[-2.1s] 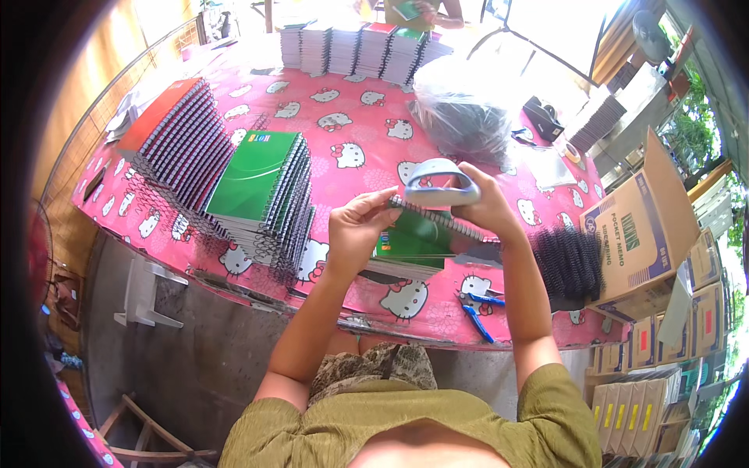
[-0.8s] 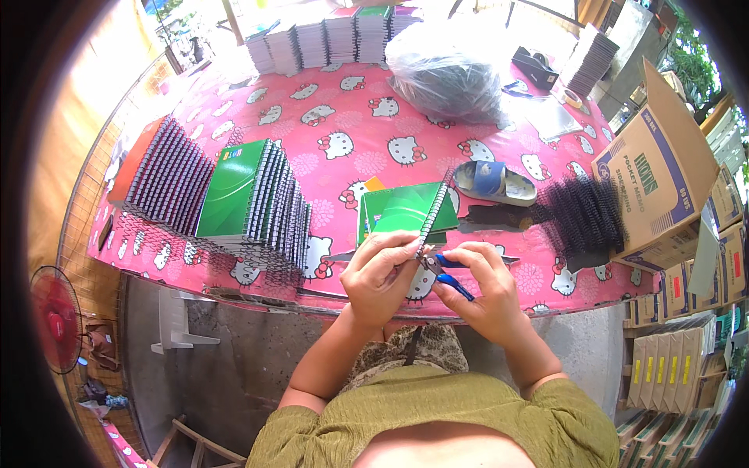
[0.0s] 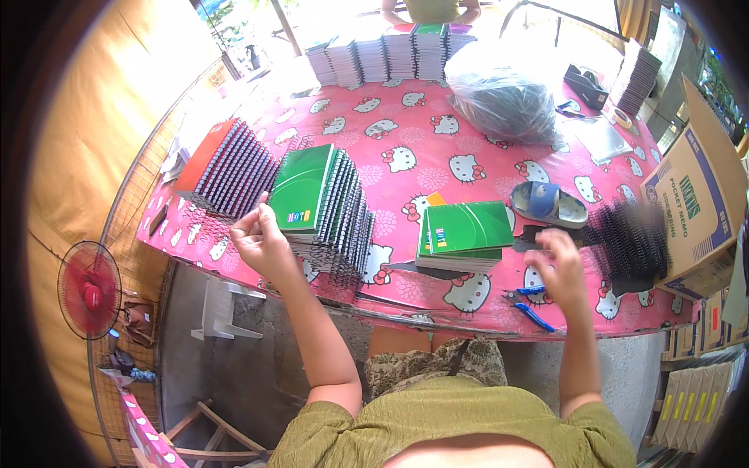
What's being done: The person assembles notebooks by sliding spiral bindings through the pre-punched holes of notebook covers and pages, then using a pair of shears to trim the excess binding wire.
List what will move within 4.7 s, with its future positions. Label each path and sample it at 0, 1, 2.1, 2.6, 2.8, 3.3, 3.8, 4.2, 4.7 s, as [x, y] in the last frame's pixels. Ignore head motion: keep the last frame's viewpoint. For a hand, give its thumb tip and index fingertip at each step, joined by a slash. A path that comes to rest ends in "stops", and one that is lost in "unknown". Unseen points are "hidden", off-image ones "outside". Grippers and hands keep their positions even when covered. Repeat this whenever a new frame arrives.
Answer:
blue and white slipper: [549, 204] [549, 204] [549, 204] [549, 204] [549, 204] [549, 204] [549, 204] [549, 203] [557, 190]
black spiral coil: hidden hidden [600, 247] [523, 236] [523, 233] [514, 231] [513, 232] [532, 243] [528, 231]
left hand: [260, 206]/[255, 210] [449, 233]/[447, 196] [489, 227]/[486, 216] [490, 233]/[485, 219] [491, 234]/[485, 220] [489, 233]/[486, 215] [490, 234]/[486, 220] [486, 232]/[475, 215] [494, 229]/[483, 209]
right hand: [525, 257]/[540, 241] [482, 231]/[492, 218] [604, 207]/[607, 199] [520, 233]/[522, 219] [523, 231]/[521, 220] [511, 231]/[516, 223] [500, 228]/[509, 221] [564, 232]/[570, 204] [550, 212]/[549, 193]

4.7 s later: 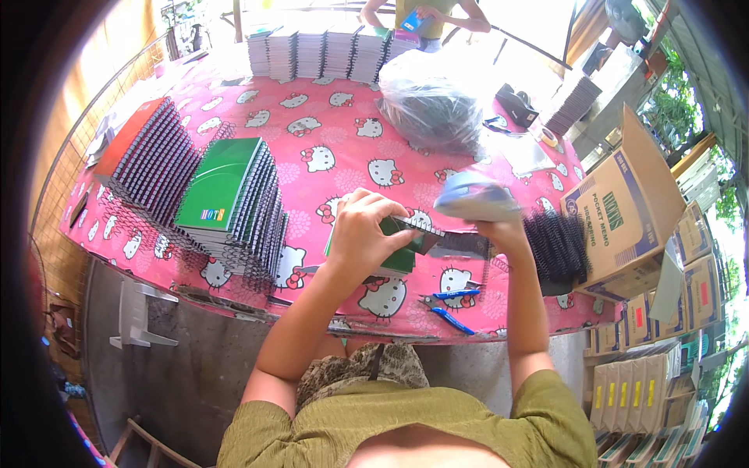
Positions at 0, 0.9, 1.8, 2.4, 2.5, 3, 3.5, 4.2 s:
blue and white slipper: [476, 199] [419, 184] [437, 205] stops
blue-handled wire cutters: [447, 308] [447, 308] [409, 291] [432, 299] [436, 306] stops
green notebook: [398, 234] [393, 224] [377, 232] [379, 237] [377, 235] [223, 182] stops
green notebook: [398, 261] [398, 261] [398, 261] [398, 261] [398, 261] [398, 261] [398, 261] [377, 238]
black spiral coil: [445, 238] [402, 210] [397, 237] [406, 242] [381, 233] [247, 188] [244, 183] [244, 183]
left hand: [411, 234]/[400, 213] [360, 221]/[355, 200] [386, 272]/[380, 265] [392, 277]/[393, 268] [391, 270]/[392, 257] [158, 223]/[178, 185] [137, 252]/[128, 233] [394, 241]/[390, 220]
right hand: [467, 220]/[467, 201] [444, 202]/[448, 181] [410, 306]/[420, 279] [423, 292]/[433, 262] [407, 259]/[400, 229] [248, 152]/[254, 121] [327, 185]/[354, 134] [402, 249]/[419, 236]

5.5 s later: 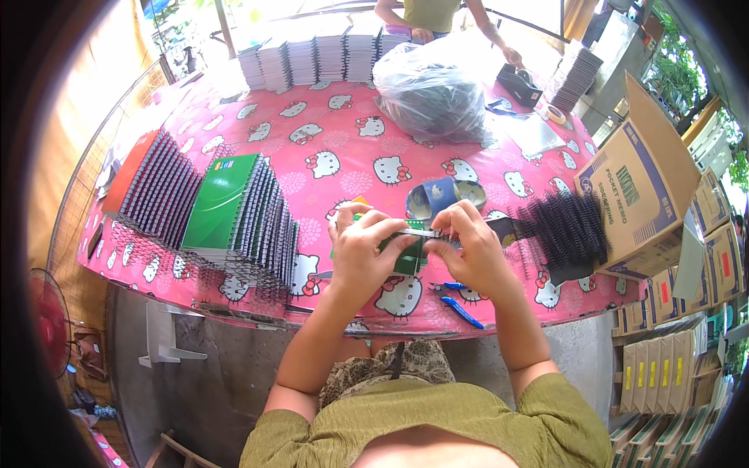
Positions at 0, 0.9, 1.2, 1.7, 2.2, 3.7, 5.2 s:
blue and white slipper: [445, 195] [445, 193] [511, 206] [454, 203] [410, 188] [445, 204] [445, 204]
blue-handled wire cutters: [455, 298] [455, 298] [455, 298] [455, 298] [455, 298] [424, 294] [455, 299]
green notebook: [386, 240] [393, 245] [407, 244] [408, 239] [389, 242] [380, 239] [218, 199]
black spiral coil: [431, 234] [455, 243] [476, 249] [448, 236] [409, 220] [401, 246] [243, 197]
left hand: [411, 240]/[403, 227] [409, 245]/[394, 229] [415, 242]/[398, 231] [412, 239]/[397, 207] [375, 225]/[351, 202] [397, 278]/[384, 273] [170, 217]/[159, 207]
right hand: [428, 247]/[436, 227] [476, 209]/[467, 189] [467, 214]/[460, 200] [449, 217]/[446, 200] [426, 210]/[418, 192] [421, 310]/[435, 280] [500, 232]/[511, 227]

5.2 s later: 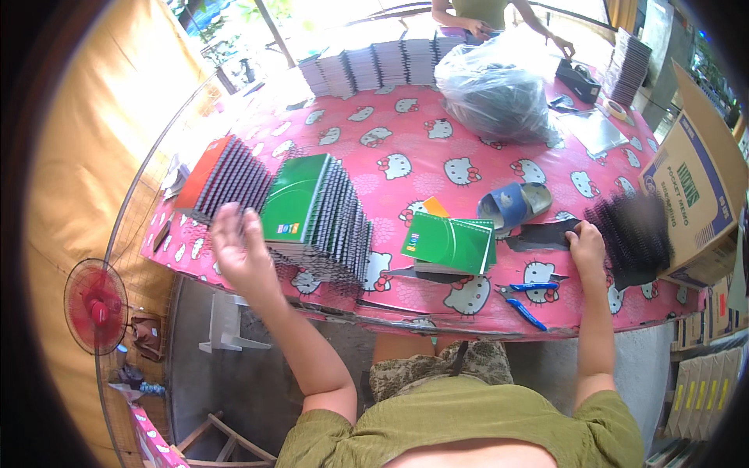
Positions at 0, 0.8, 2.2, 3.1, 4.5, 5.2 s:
blue and white slipper: [514, 205] [514, 205] [514, 205] [583, 191] [519, 208] [519, 208]
blue-handled wire cutters: [523, 298] [523, 298] [523, 298] [523, 298] [523, 298] [483, 292]
green notebook: [448, 242] [456, 234] [462, 240] [474, 243] [439, 223] [452, 241]
black spiral coil: [579, 239] [518, 244] [495, 235] [524, 247] [446, 209] [471, 245]
left hand: [244, 216]/[233, 207] [465, 230]/[463, 218] [479, 242]/[473, 230] [484, 244]/[465, 227] [433, 224]/[417, 216] [463, 275]/[456, 275]
right hand: [566, 234]/[577, 228] [517, 254]/[520, 237] [487, 237]/[497, 230] [538, 207]/[534, 180] [534, 255]/[544, 227] [490, 304]/[491, 288]

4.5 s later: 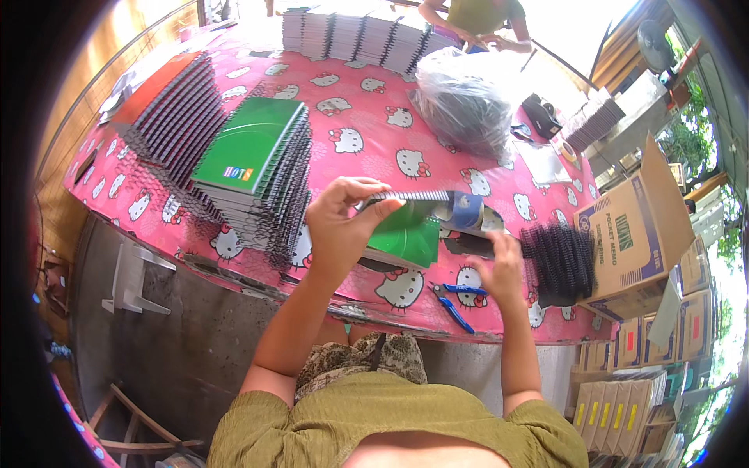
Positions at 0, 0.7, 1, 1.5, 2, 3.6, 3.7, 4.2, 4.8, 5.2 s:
blue-handled wire cutters: [454, 301] [430, 287] [450, 297] [480, 297] stops
green notebook: [404, 207] [410, 229] [415, 234] [403, 135] [252, 137] stops
green notebook: [405, 240] [405, 240] [405, 240] [405, 240] [405, 240] [421, 227] [421, 228] [418, 228] [412, 228] [420, 229]
black spiral coil: [412, 195] [426, 237] [425, 238] [443, 155] [278, 151] [277, 142] stops
black spiral coil: hidden hidden hidden hidden hidden [457, 232] [459, 233] [449, 228] [439, 230] [476, 247]
left hand: [395, 207]/[381, 194] [410, 267]/[406, 266] [410, 270]/[403, 265] [247, 232]/[209, 191] [188, 151]/[197, 157] [433, 229]/[429, 219] [430, 230]/[427, 219] [429, 230]/[423, 215] [429, 233]/[421, 221] [429, 238]/[420, 221]
right hand: [470, 261]/[485, 237] [433, 300]/[435, 285] [444, 310]/[449, 290] [427, 134]/[430, 95] [284, 110]/[306, 77] [464, 240]/[468, 225] [464, 237]/[468, 224] [449, 231]/[455, 221] [440, 230]/[450, 229] [484, 222]/[491, 200]

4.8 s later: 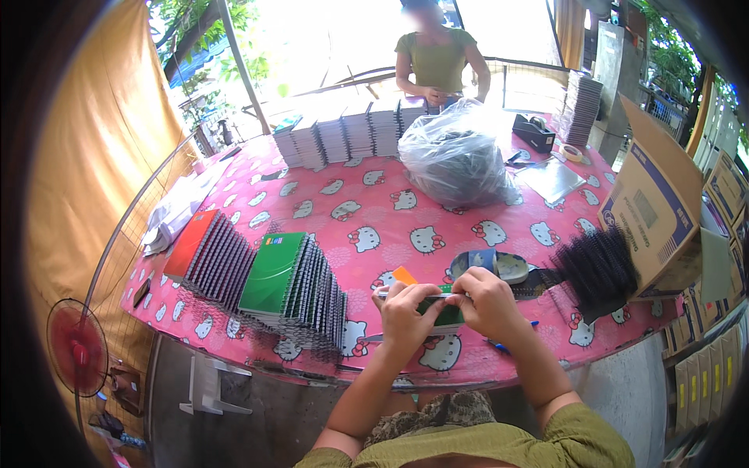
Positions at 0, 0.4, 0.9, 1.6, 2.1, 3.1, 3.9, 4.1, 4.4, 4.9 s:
blue and white slipper: [488, 264] [490, 266] [489, 253] [483, 249] [486, 247] [451, 270] stops
green notebook: [429, 302] [435, 301] [439, 303] [444, 298] [430, 305] [421, 283] [418, 297] stops
black spiral coil: [452, 296] [491, 299] [483, 297] [479, 289] [454, 286] [445, 279] [441, 295] stops
left hand: [446, 301]/[436, 293] [447, 305]/[434, 294] [452, 303]/[437, 292] [439, 291]/[423, 271] [424, 290]/[409, 278] [430, 313]/[424, 314] [437, 330]/[433, 327] stops
right hand: [452, 296]/[462, 292] [505, 267]/[504, 245] [501, 267]/[505, 251] [484, 270]/[482, 248] [471, 268]/[468, 249] [482, 396]/[486, 389] [466, 365]/[473, 365] stops

